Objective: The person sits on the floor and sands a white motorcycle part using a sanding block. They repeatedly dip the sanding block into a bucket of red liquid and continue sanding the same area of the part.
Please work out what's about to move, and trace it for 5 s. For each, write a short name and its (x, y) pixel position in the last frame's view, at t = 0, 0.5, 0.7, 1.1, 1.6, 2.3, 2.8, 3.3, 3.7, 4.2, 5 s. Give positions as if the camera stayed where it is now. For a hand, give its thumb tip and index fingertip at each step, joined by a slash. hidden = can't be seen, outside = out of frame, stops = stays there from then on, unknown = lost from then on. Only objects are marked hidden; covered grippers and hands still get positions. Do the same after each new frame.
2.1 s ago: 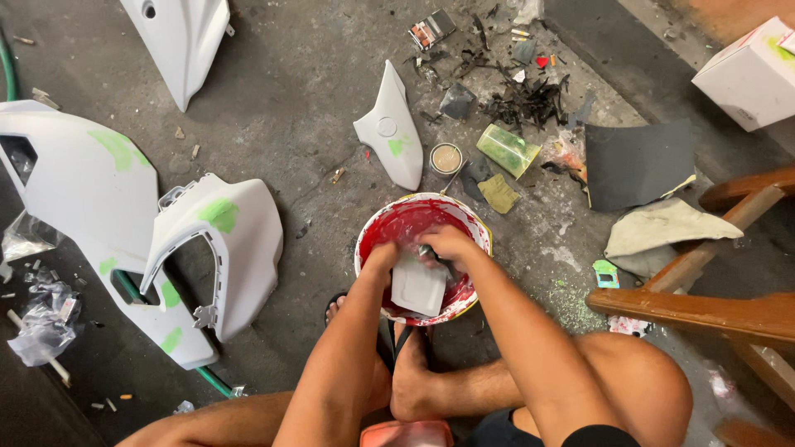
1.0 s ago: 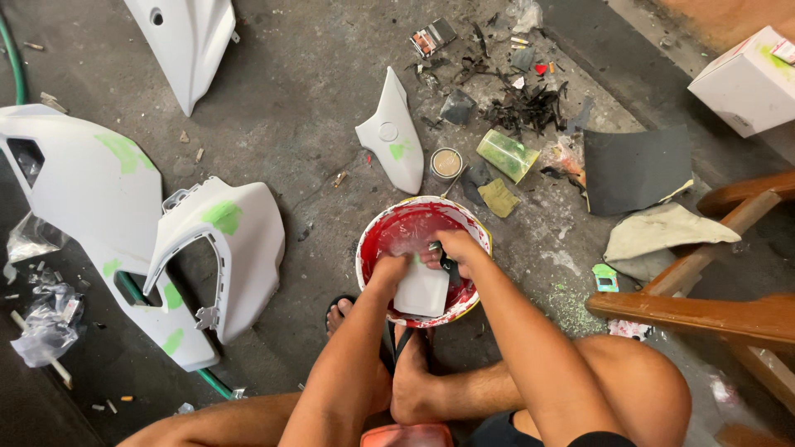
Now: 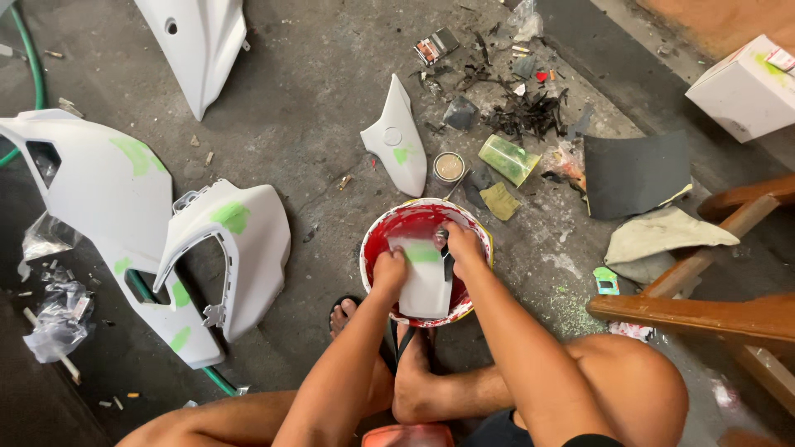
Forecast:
small white motorcycle panel with green patch: (421, 277) (424, 274) (427, 275) (416, 271) (416, 274) (421, 275) (418, 278) (404, 284) (402, 277) (402, 279) (408, 282)
small dark sanding block: (443, 243) (457, 237) (468, 235) (459, 253) (450, 259) (457, 258) (450, 260) stops
left hand: (397, 251)/(398, 260) (409, 253)/(406, 252) (423, 273)/(409, 260) (422, 285)/(407, 272) (391, 253)/(397, 268) (425, 279)/(408, 269) (395, 256)/(399, 275) (384, 278)/(388, 282) (411, 283)/(389, 279) (395, 272)/(386, 283) (420, 287)/(395, 287)
right hand: (446, 224)/(444, 232) (454, 221)/(452, 220) (460, 232)/(462, 231) (440, 263)/(452, 242) (430, 273)/(442, 263) (440, 271)/(449, 259) (434, 276)/(442, 262) (438, 251)/(439, 248) (431, 271)/(442, 255) stops

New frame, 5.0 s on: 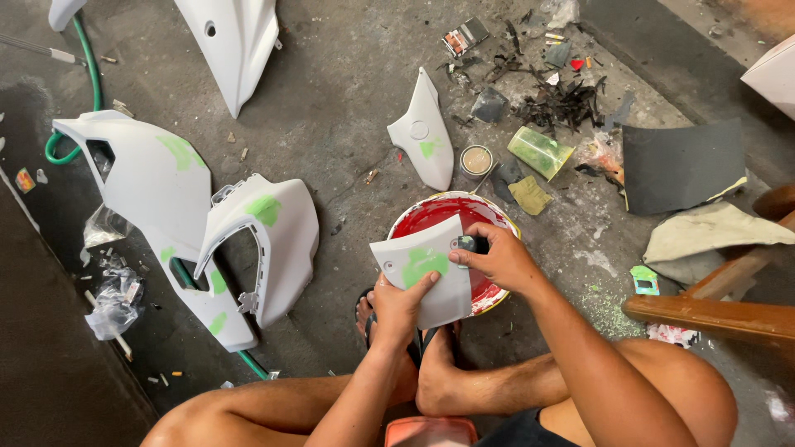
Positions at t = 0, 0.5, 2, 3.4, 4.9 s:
small white motorcycle panel with green patch: (427, 269) (408, 281) (409, 290) (396, 299) (391, 290)
small dark sanding block: (471, 245) (450, 249) (446, 233) (413, 292) hidden
left hand: (439, 275)/(415, 274) (382, 284)/(383, 280) (403, 300)/(395, 299) (374, 297)/(365, 289) (378, 289)/(368, 275)
right hand: (453, 257)/(464, 246) (448, 246)/(451, 240) (445, 246)/(447, 240) (414, 311)/(397, 305) (423, 305)/(399, 287)

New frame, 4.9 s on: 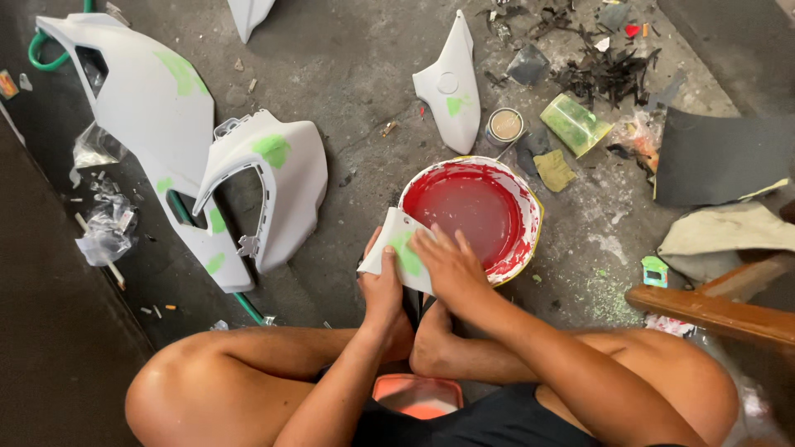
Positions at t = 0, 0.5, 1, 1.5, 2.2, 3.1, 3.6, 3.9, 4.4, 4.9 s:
right hand: (436, 274)/(414, 252) (433, 284)/(410, 261) (431, 272)/(411, 249) (434, 271)/(413, 249) (436, 274)/(417, 250) (429, 290)/(404, 262) (430, 292)/(402, 266) (431, 292)/(404, 266) stops

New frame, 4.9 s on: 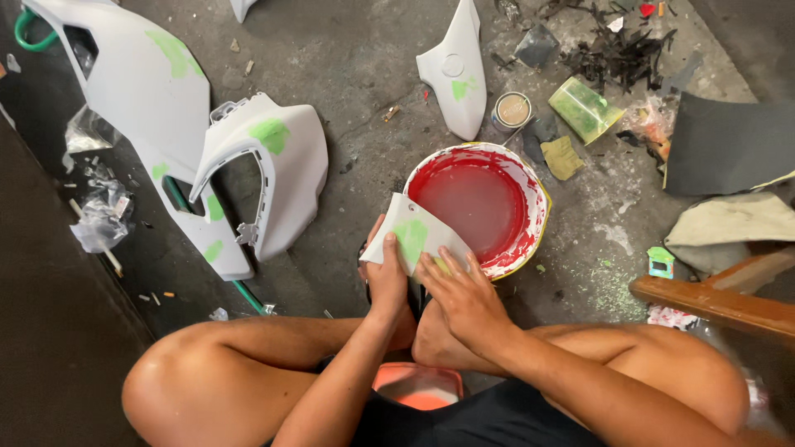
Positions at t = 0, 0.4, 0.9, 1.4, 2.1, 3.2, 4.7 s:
right hand: (438, 284)/(416, 259) (440, 286)/(413, 262) (437, 290)/(409, 262) (440, 269)/(414, 243) (441, 265)/(419, 241) stops

